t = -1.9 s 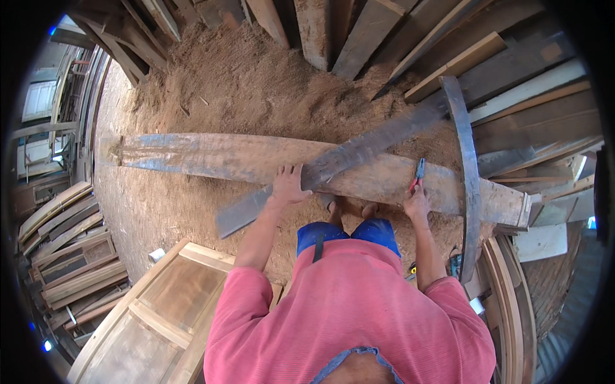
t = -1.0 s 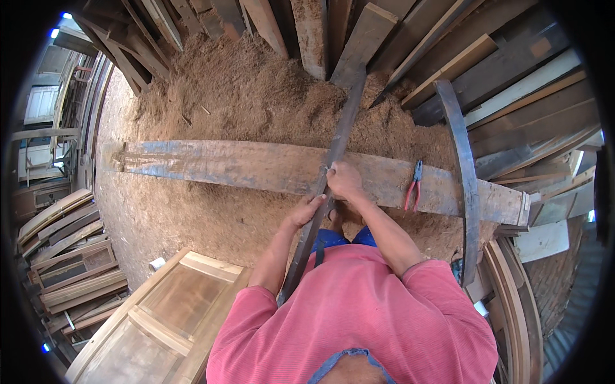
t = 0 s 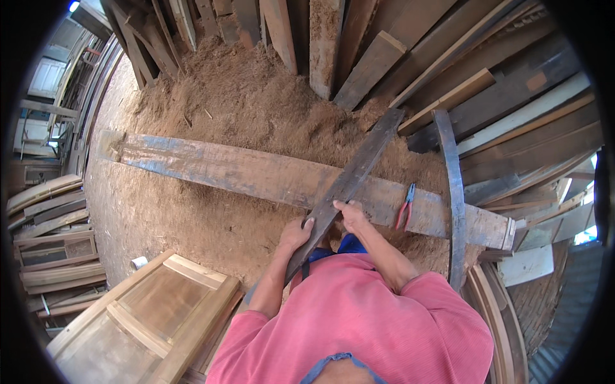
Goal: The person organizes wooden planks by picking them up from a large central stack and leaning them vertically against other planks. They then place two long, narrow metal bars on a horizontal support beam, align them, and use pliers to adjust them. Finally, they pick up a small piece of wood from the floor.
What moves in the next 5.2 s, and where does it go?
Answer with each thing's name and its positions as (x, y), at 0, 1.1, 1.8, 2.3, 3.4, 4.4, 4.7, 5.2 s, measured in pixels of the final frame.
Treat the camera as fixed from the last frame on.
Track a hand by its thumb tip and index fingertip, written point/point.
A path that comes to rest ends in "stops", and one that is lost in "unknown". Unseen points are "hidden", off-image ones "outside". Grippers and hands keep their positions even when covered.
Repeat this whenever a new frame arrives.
long dark wooden plank: (336, 197) (184, 174) (162, 149) (162, 150) (163, 154) (155, 170) stops
left hand: (313, 221)/(304, 220) (199, 193)/(183, 189) (168, 171)/(150, 164) (168, 171)/(152, 166) (166, 186)/(151, 177) (234, 246)/(234, 244) (297, 282)/(301, 284) (298, 302)/(307, 289)
right hand: (336, 201)/(336, 201) (219, 157)/(222, 155) (246, 152)/(253, 149) (244, 152)/(251, 151) (243, 152)/(250, 150) (241, 146)/(251, 144) (254, 137)/(257, 129) (240, 157)/(246, 148)

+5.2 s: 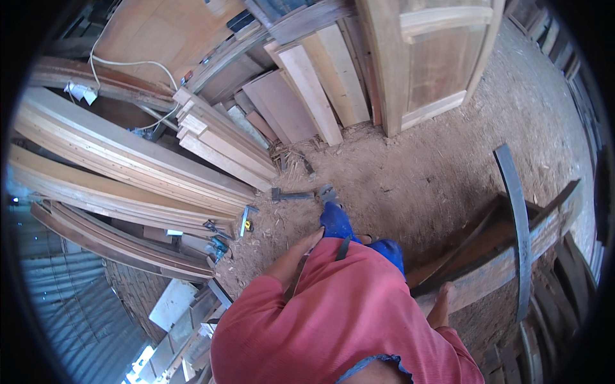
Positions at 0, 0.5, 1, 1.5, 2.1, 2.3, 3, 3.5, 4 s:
small pale wood block: hidden hidden hidden hidden hidden hidden (284, 149) (315, 152) (293, 192)
left hand: (327, 228)/(328, 237) (303, 206)/(305, 207) (224, 165)/(220, 163) (315, 225)/(308, 229) (282, 230)/(275, 231) (280, 230)/(273, 231) (279, 221)/(272, 222) (289, 220)/(288, 223) (292, 198)/(292, 199)
right hand: (450, 283)/(448, 290) (385, 217)/(388, 216) (333, 155)/(338, 156) (304, 147)/(308, 146) (289, 154)/(287, 148) (291, 161)/(287, 155) (287, 151)/(288, 149) (315, 152)/(317, 151) (293, 187)/(299, 188)

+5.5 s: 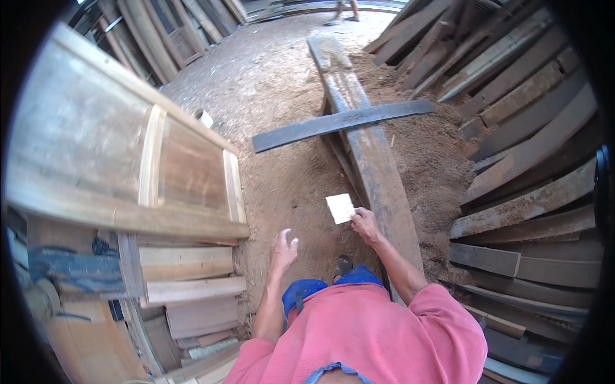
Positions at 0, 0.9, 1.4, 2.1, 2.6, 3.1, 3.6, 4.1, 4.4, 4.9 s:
long dark wooden plank: (343, 120) (360, 113) (366, 111) (358, 100) stops
small pale wood block: (340, 207) (389, 135) (385, 127) (378, 116) (375, 113) (376, 107) (374, 103) (372, 105) (363, 92) (361, 96)
left hand: (293, 239)/(286, 230) (348, 138)/(342, 113) (346, 135)/(343, 115) (344, 122)/(339, 103) stops
right hand: (352, 215)/(349, 215) (393, 160)/(393, 160) (387, 150)/(388, 152) (381, 136)/(382, 138) (379, 134)/(381, 135) (368, 133)/(380, 125) (363, 121)/(377, 116) (363, 124)/(374, 121) (366, 120)/(371, 121) (371, 122)/(370, 121)

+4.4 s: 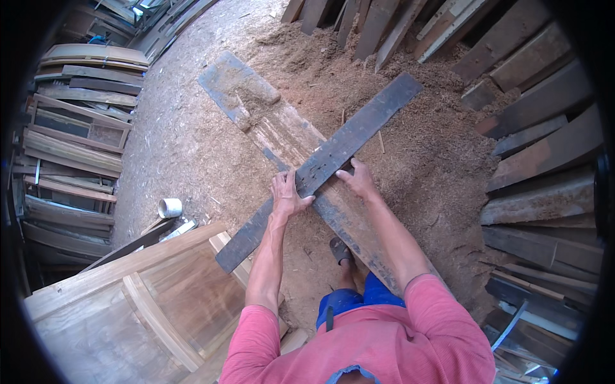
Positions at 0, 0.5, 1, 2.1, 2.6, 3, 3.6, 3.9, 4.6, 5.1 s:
long dark wooden plank: (318, 167) (317, 169) (317, 169) (318, 169) (309, 179) (311, 177) (321, 168) (322, 166) (316, 171) (315, 173)
right hand: (343, 171)/(349, 162) (350, 162)/(347, 157) (349, 162)/(346, 158) (378, 189)/(379, 194) stops

